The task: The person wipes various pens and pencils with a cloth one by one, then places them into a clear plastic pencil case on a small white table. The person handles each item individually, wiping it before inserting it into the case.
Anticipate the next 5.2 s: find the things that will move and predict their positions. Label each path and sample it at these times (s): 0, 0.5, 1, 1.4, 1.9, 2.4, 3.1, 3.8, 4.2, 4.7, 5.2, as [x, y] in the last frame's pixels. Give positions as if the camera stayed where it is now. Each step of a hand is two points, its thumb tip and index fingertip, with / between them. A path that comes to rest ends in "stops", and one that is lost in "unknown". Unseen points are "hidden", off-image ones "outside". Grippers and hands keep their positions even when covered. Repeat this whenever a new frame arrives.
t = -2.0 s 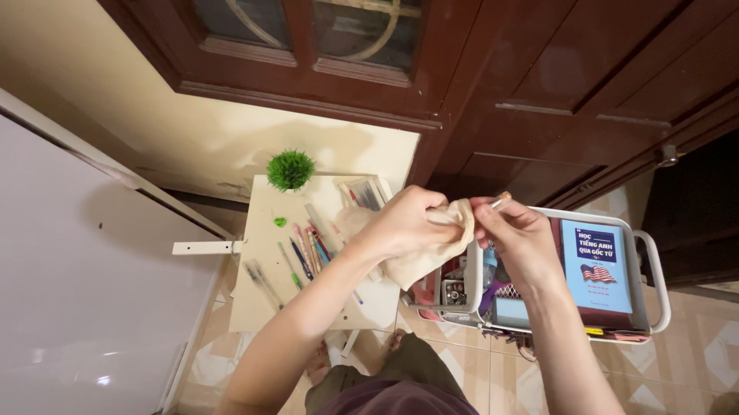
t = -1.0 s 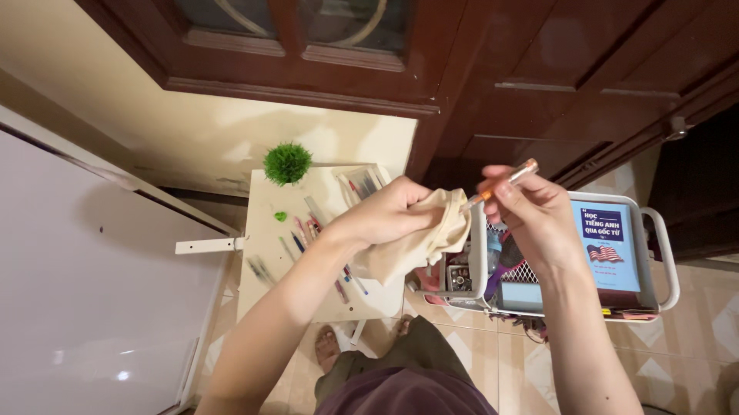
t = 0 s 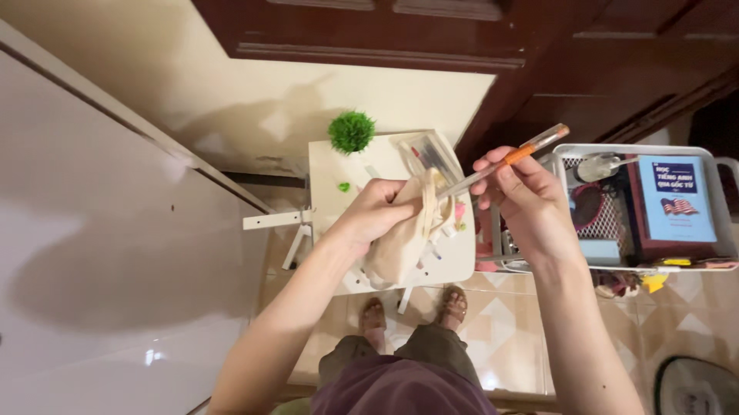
cream cloth: [410, 231] [368, 233] [373, 227] [374, 244] [375, 249] [375, 259] [376, 219] [297, 234] [237, 268] [238, 282] [241, 277]
clear pen with orange grip: [501, 163] [437, 182] [417, 181] [428, 175] [436, 173] [435, 172] [392, 182] [420, 195] [414, 234] [397, 233] [367, 240]
left hand: [420, 207]/[428, 204] [364, 200]/[380, 198] [369, 197]/[380, 193] [380, 220]/[393, 212] [386, 225]/[394, 226] [383, 224]/[398, 226] [371, 189]/[386, 175] [250, 210]/[278, 193] [198, 257]/[219, 233] [195, 269]/[217, 247] [198, 266]/[220, 245]
right hand: [505, 167]/[491, 160] [446, 185]/[442, 179] [431, 181]/[425, 174] [435, 173]/[423, 170] [435, 175]/[426, 171] [441, 180]/[416, 164] [415, 202]/[395, 209] [435, 215]/[429, 211] [409, 238]/[408, 236] [390, 233]/[391, 225] [352, 220]/[357, 211]

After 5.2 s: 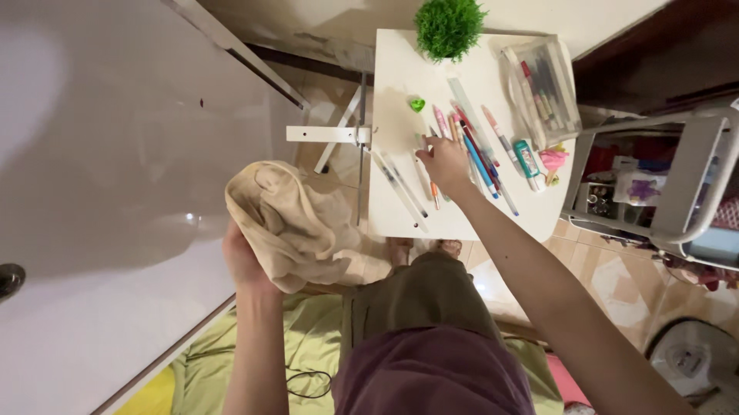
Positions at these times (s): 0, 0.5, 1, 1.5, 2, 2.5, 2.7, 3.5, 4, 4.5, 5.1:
cream cloth: [291, 225] [294, 224] [306, 219] [303, 215] [311, 215] [316, 215] [316, 215] [355, 205] [522, 169] [679, 199] outside
clear pen with orange grip: [431, 182] [431, 189] [421, 137] [422, 169] [418, 179] [419, 180] [425, 179] stops
clear pen with green grip: [423, 148] [437, 186] [424, 130] [420, 160] [417, 164] [419, 168] [427, 168] stops
clear pen with blue grip: [503, 190] [503, 190] [503, 190] [503, 190] [503, 190] [503, 190] [503, 190] [538, 160] [541, 191] [686, 152] outside
left hand: [238, 204]/[265, 179] [250, 203]/[277, 179] [265, 196]/[288, 175] [261, 191]/[292, 170] [262, 188]/[292, 169] [269, 188]/[297, 169] [267, 187]/[301, 169] [321, 176]/[352, 162] [501, 138]/[519, 136] [664, 151]/[677, 169] outside
right hand: [417, 155]/[424, 143] [421, 153]/[425, 143] [436, 143]/[438, 134] [433, 182]/[437, 176] [419, 194]/[426, 186] [422, 197]/[424, 187] [448, 191]/[451, 180] [551, 203]/[534, 204] [561, 253]/[531, 247] [664, 264]/[639, 256] outside

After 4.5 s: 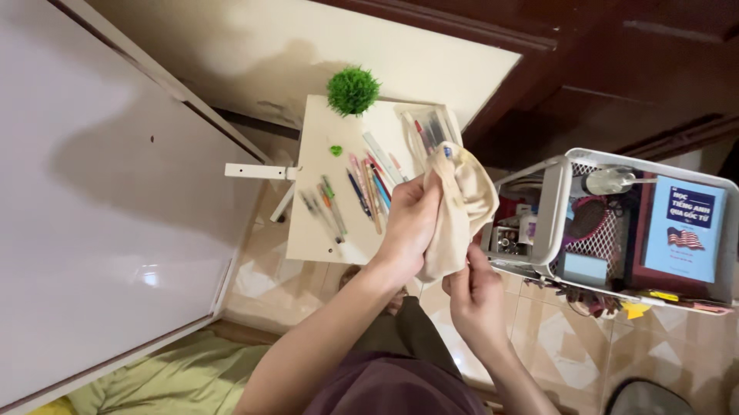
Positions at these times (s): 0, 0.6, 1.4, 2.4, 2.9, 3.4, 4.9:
cream cloth: [460, 207] [512, 212] [572, 173] [585, 194] [570, 200] [560, 206] [535, 183]
clear pen with blue grip: [455, 173] [531, 188] [594, 120] [681, 112] [715, 103] [698, 97] outside
left hand: [440, 172]/[459, 187] [490, 170]/[508, 178] [574, 122]/[583, 135] [629, 128]/[631, 152] [626, 134]/[619, 162] [628, 131]/[617, 171] [522, 92]/[567, 106]
right hand: [458, 257]/[448, 255] [549, 253]/[515, 259] [568, 219]/[537, 214] outside/[726, 78] outside/[709, 76] [707, 104]/[660, 107] outside

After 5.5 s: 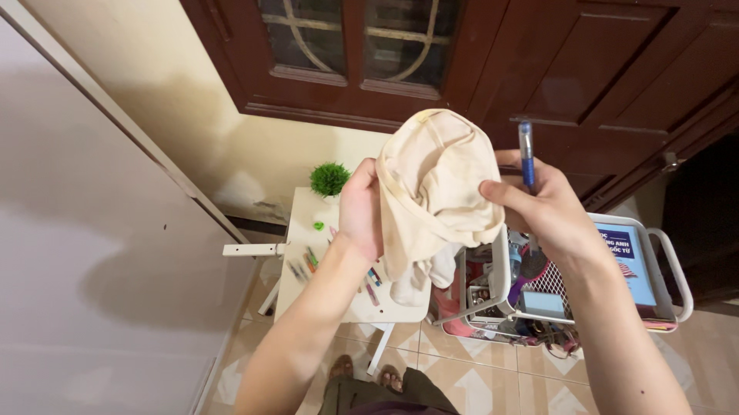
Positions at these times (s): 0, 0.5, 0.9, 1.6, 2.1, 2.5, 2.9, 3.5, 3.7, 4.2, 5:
cream cloth: [436, 194] [456, 220] [437, 218] [465, 220] [452, 229] [451, 236] [450, 247] [450, 247] [446, 247] [442, 252] [435, 249]
clear pen with blue grip: [529, 184] [529, 183] [505, 168] [495, 158] [489, 156] [491, 172] [496, 171] [498, 172] [496, 171] [499, 172] [504, 170]
left hand: [385, 162]/[421, 155] [414, 208]/[437, 181] [430, 206]/[439, 192] [472, 212]/[467, 179] [463, 208]/[471, 191] [459, 223]/[471, 203] [459, 230]/[471, 211] [453, 236]/[470, 216] [451, 227]/[463, 213] [451, 232]/[462, 222] [433, 221]/[447, 221]
right hand: [485, 185]/[482, 164] [503, 158]/[502, 140] [495, 142]/[477, 146] [496, 164]/[474, 150] [485, 167]/[468, 149] [499, 166]/[478, 156] [507, 160]/[490, 149] [511, 158]/[492, 147] [505, 161]/[488, 151] [512, 157]/[497, 145] [535, 147]/[516, 136]

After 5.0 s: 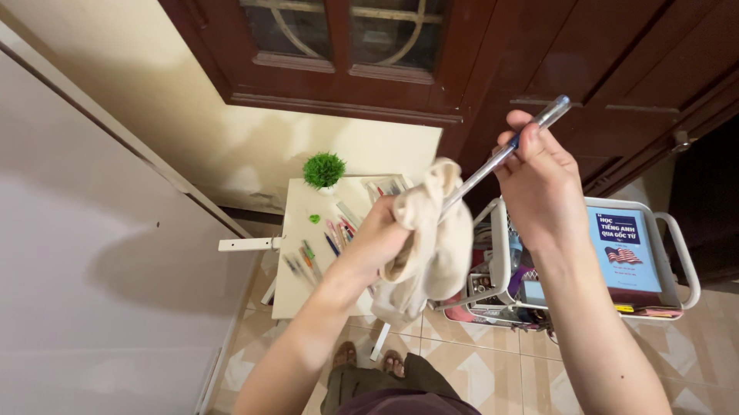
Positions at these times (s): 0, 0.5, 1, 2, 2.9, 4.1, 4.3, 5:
cream cloth: [430, 240] [436, 233] [432, 244] [313, 215] [186, 284] [223, 279] [245, 275] [366, 251]
clear pen with blue grip: [499, 158] [462, 175] [464, 171] [229, 202] [332, 241] [315, 249] stops
clear pen with purple grip: hidden hidden hidden [332, 284] hidden [387, 270] [394, 258] [383, 254]
left hand: [427, 212]/[441, 211] [440, 196]/[450, 206] [429, 206]/[442, 215] [298, 199]/[312, 188] [135, 282]/[162, 267] [187, 276]/[212, 259] [212, 270]/[236, 256] [356, 241]/[370, 243]
right hand: [532, 133]/[512, 121] [471, 166]/[457, 154] [490, 151]/[473, 140] [349, 201]/[342, 199] [365, 270]/[364, 265] [390, 291]/[395, 292] [387, 280]/[385, 283] [391, 285]/[383, 282]

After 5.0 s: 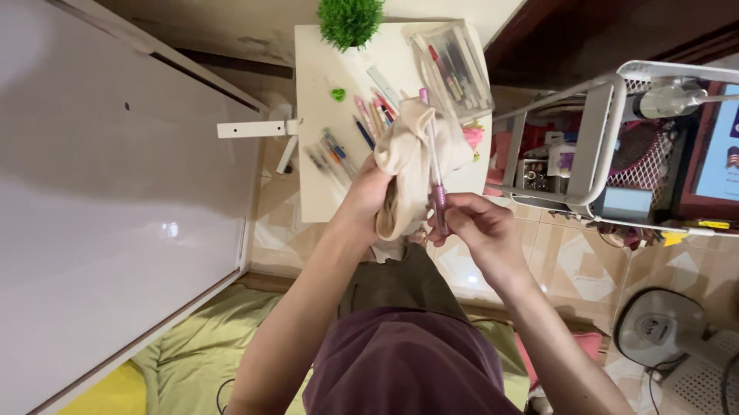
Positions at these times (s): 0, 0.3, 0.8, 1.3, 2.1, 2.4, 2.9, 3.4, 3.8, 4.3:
cream cloth: [416, 161] [433, 155] [449, 141] [432, 111] [371, 125] [430, 170] [428, 131] [401, 100] [398, 103] [377, 108]
clear pen with purple grip: [434, 161] [439, 184] [459, 157] [450, 161] [488, 129] [475, 130] [441, 123] [436, 132] [426, 146] [405, 146]
left hand: [402, 148]/[421, 149] [426, 146]/[435, 148] [449, 154]/[450, 117] [427, 116]/[430, 95] [370, 119]/[391, 105] [435, 178]/[445, 157] [433, 129]/[439, 89] [383, 85]/[399, 81] [393, 108]/[403, 97] [365, 106]/[381, 106]
right hand: [451, 214]/[438, 207] [447, 225]/[434, 220] [470, 208]/[461, 205] [460, 201]/[449, 199] [557, 109]/[545, 102] [509, 84]/[515, 60] [467, 126]/[479, 109] [449, 172]/[434, 158] [437, 173]/[430, 156] [418, 178]/[408, 162]

